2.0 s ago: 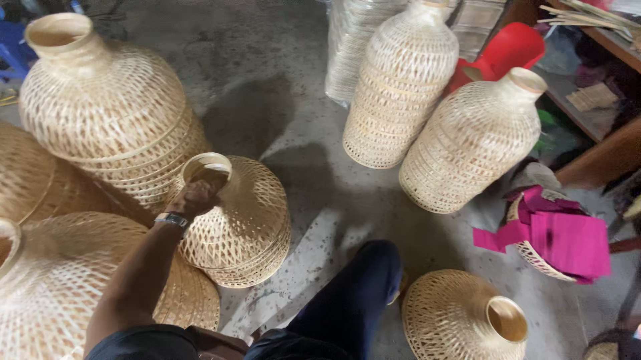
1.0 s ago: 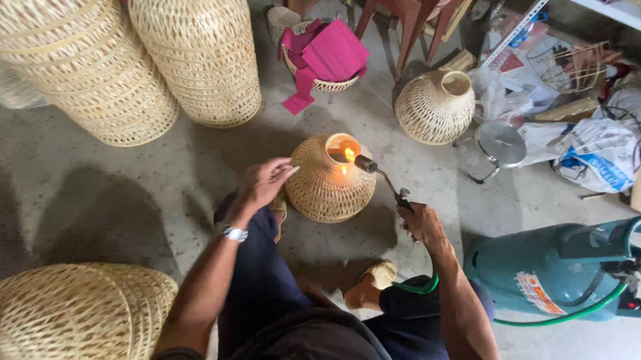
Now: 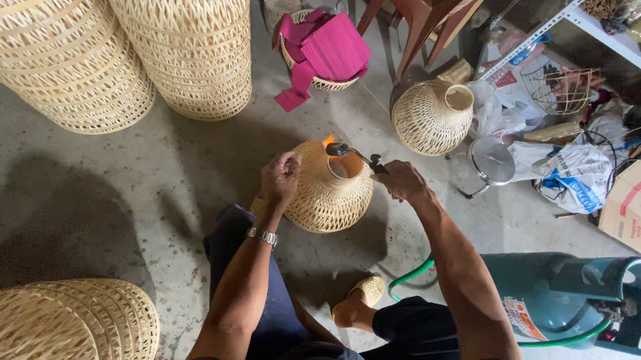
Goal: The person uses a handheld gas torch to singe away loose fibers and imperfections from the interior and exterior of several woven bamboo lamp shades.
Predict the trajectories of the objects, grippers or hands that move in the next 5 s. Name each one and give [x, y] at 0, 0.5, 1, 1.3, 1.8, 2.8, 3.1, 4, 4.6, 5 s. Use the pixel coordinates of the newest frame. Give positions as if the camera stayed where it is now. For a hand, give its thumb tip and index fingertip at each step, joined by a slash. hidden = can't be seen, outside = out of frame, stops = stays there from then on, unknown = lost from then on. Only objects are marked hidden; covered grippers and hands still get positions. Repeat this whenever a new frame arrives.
handheld gas torch: [368, 161] [382, 192] [407, 187] [407, 173] [378, 136] [367, 186] [378, 189] [401, 170] [458, 166] [461, 165]
left hand: [298, 159]/[295, 152] [296, 154]/[291, 151] [295, 155]/[289, 153] [295, 156]/[290, 153] [293, 156]/[290, 151] [294, 153]/[290, 150] [293, 155]/[290, 150] [304, 164]/[300, 162] [337, 179]/[340, 170] [329, 179]/[325, 179]
right hand: [371, 174]/[387, 187] [394, 209]/[405, 219] [418, 197]/[422, 211] [418, 179]/[425, 192] [383, 141]/[400, 152] [383, 207]/[394, 207] [393, 205]/[403, 204] [404, 201]/[408, 205] [450, 195]/[442, 206] [451, 191]/[450, 195]

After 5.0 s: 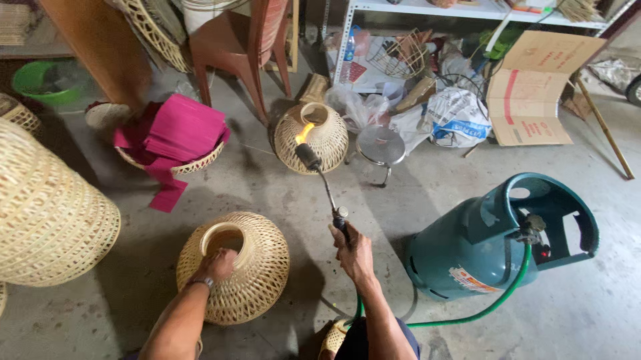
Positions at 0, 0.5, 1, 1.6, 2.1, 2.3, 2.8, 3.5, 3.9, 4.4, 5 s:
handheld gas torch: [330, 195] [331, 193] [328, 206] [257, 290] [279, 285] [268, 296] [280, 281] [264, 304] [276, 296] [251, 315] [275, 286]
woven bamboo lamp shade: [232, 265] [204, 240] [69, 206] [101, 192] [107, 200] [104, 202] [107, 215] [116, 224] [111, 230] [115, 224] [109, 234]
left hand: [234, 259]/[232, 259] [184, 245]/[186, 254] [3, 293]/[1, 270] [62, 254]/[62, 240] [31, 281]/[35, 261] [27, 288]/[34, 267] [30, 294]/[38, 272] [47, 292]/[48, 273] [38, 300]/[40, 280] [52, 297]/[52, 277] [58, 297]/[50, 278]
right hand: [331, 227]/[338, 225] [334, 229]/[340, 223] [334, 246]/[333, 251] [279, 348]/[283, 314] [296, 338]/[301, 307] [295, 339]/[301, 311] [297, 333]/[302, 306] [294, 344]/[296, 314] [293, 346]/[295, 315] [285, 354]/[286, 324] [297, 333]/[300, 317]

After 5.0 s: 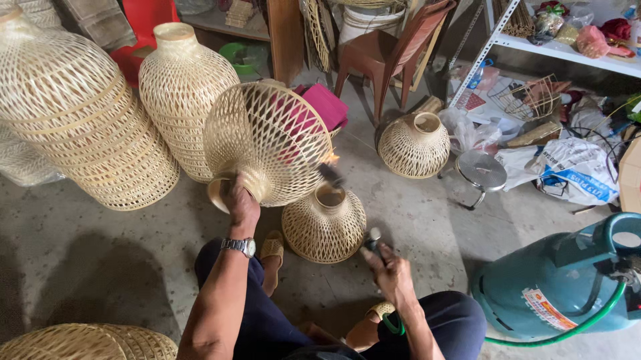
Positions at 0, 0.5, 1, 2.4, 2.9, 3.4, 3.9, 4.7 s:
handheld gas torch: [360, 216] [354, 218] [351, 212] [344, 226] [361, 214] [346, 218] [365, 207] [353, 208]
woven bamboo lamp shade: [265, 147] [266, 148] [267, 148] [266, 147] [263, 145] [267, 137] [267, 141] [273, 121]
left hand: [235, 169]/[229, 162] [229, 170]/[226, 164] [234, 170]/[228, 167] [237, 171]/[231, 161] [240, 172]/[233, 164] [239, 171]/[235, 162] [253, 179]/[247, 167] [267, 177]/[266, 167]

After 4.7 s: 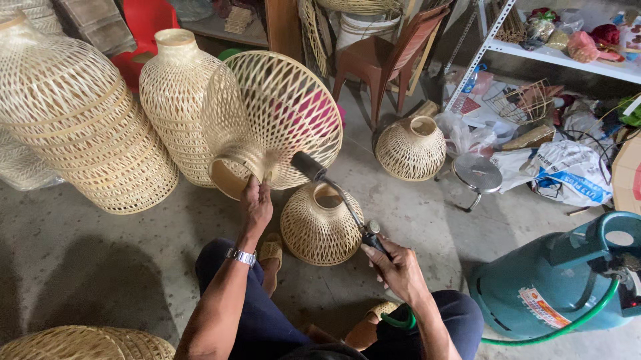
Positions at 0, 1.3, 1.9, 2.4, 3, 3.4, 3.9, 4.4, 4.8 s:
handheld gas torch: [352, 210] [395, 174] [441, 174] [441, 169] [423, 183] [412, 199] [404, 203] [412, 197] [424, 175]
woven bamboo lamp shade: [272, 125] [278, 123] [287, 176] [280, 190] [254, 145] [254, 121] [256, 132] [275, 142] [284, 180]
left hand: [267, 180]/[266, 171] [260, 177]/[266, 167] [228, 160]/[235, 156] [208, 171]/[215, 167] [209, 173]/[217, 168] [200, 171]/[205, 163] [202, 169]/[205, 165] [209, 151]/[213, 146] [218, 158]/[224, 151]
right hand: [370, 246]/[369, 242] [412, 209]/[417, 221] [474, 211]/[473, 230] [471, 202]/[472, 222] [461, 218]/[454, 225] [450, 233]/[449, 242] [442, 238]/[436, 244] [449, 233]/[447, 244] [465, 214]/[460, 226]

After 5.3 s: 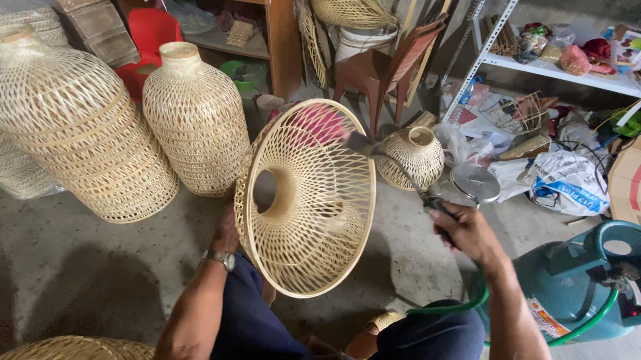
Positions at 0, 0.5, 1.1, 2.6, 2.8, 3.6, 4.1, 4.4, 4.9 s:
handheld gas torch: [409, 177] [420, 168] [421, 180] [368, 185] [378, 171] [384, 218] [353, 184] [364, 206] [347, 202]
woven bamboo lamp shade: [304, 197] [314, 211] [354, 261] [319, 179] [321, 180] [295, 140] [307, 146] [303, 125] [315, 122]
left hand: [241, 195]/[245, 187] [269, 225]/[281, 215] [258, 248]/[274, 233] [247, 181]/[237, 157] [250, 180]/[241, 156] [225, 161]/[213, 134] [233, 166]/[226, 140] [222, 155]/[214, 130] [213, 141]/[207, 122]
right hand: [430, 215]/[430, 227] [411, 213]/[419, 225] [424, 227]/[434, 225] [379, 225]/[385, 221] [384, 220]/[389, 221] [401, 262]/[408, 259] [368, 217]/[377, 210] [386, 238]/[393, 227] [373, 232]/[375, 218]

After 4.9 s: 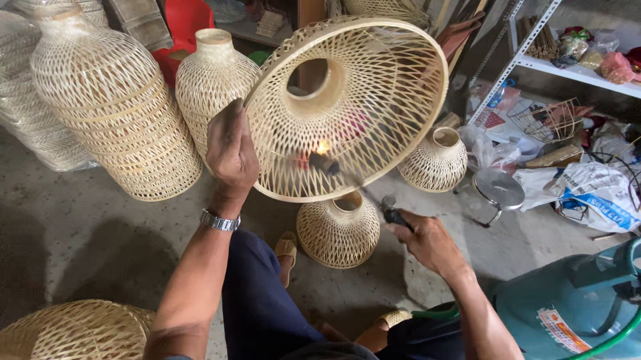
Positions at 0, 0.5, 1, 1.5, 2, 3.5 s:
handheld gas torch: [367, 192] [369, 178] [365, 153] [363, 178] [387, 170] [421, 183]
woven bamboo lamp shade: [343, 108] [355, 100] [371, 108] [365, 113] [359, 118] [362, 129]
left hand: [243, 122]/[239, 102] [245, 120]/[235, 103] [258, 130]/[248, 111] [261, 134]/[252, 112] [261, 136]/[254, 117] [271, 148]/[264, 129]
right hand: [391, 223]/[394, 210] [390, 223]/[388, 219] [378, 206]/[376, 215] [384, 217]/[382, 214] [395, 208]/[399, 214] [417, 229]/[417, 239]

